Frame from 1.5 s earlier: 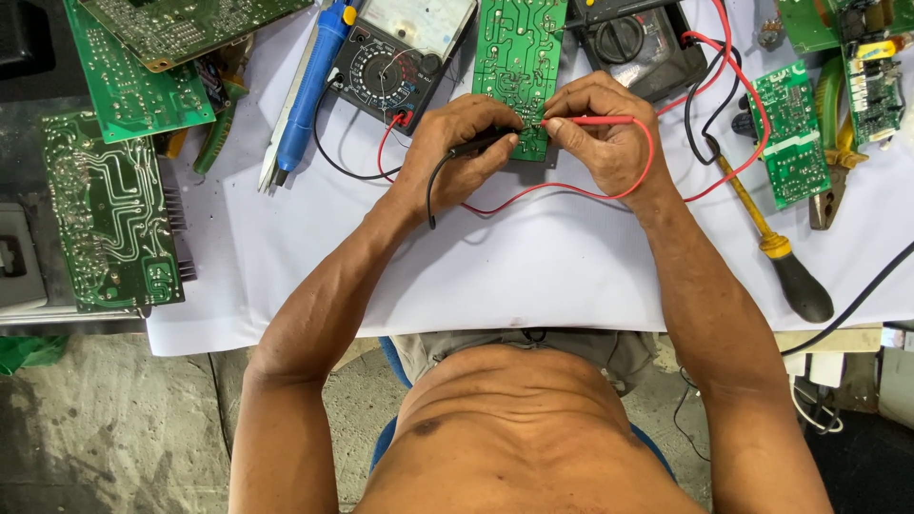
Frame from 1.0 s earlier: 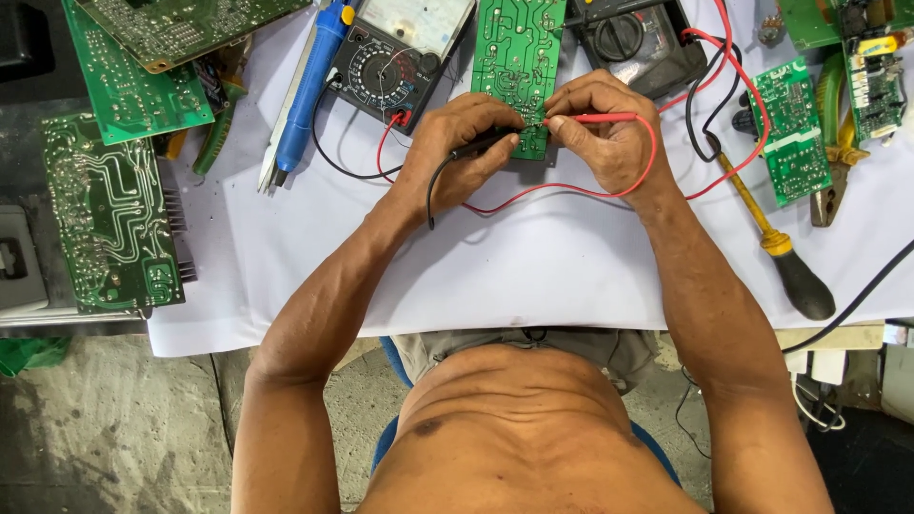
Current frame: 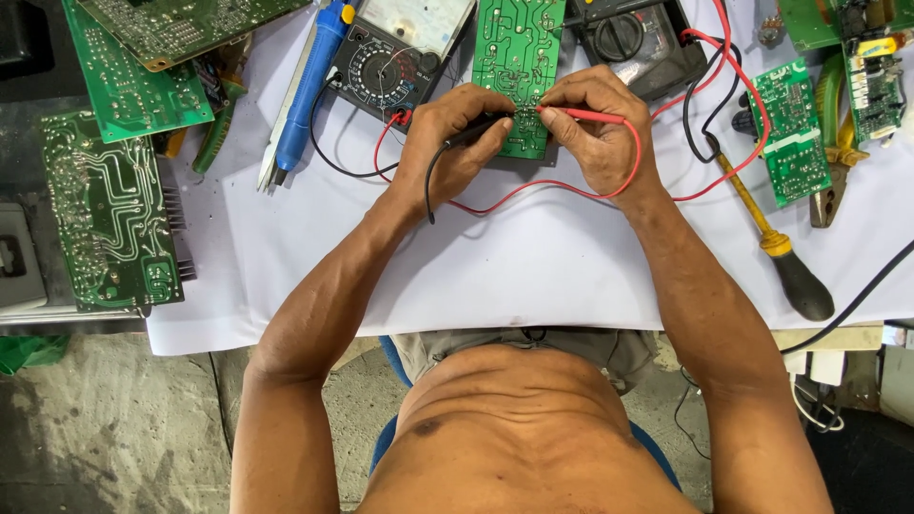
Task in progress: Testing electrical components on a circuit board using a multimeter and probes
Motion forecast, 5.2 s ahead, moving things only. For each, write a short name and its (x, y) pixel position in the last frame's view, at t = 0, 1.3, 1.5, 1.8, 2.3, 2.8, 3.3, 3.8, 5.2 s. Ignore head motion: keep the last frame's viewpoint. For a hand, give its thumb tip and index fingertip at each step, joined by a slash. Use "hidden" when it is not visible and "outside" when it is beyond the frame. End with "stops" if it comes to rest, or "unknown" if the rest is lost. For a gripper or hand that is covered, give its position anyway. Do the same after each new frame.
red multimeter probe: (586, 114) (592, 114) (595, 112) (597, 112) (606, 111) (608, 110) (608, 113) (607, 111) (597, 117)
right hand: (542, 110)/(544, 106) (549, 105)/(552, 104) (553, 104)/(552, 102) (554, 105)/(554, 102) (565, 106)/(564, 108) (566, 106)/(563, 108) (564, 114)/(564, 115) (564, 110)/(563, 112) (553, 117)/(553, 115)

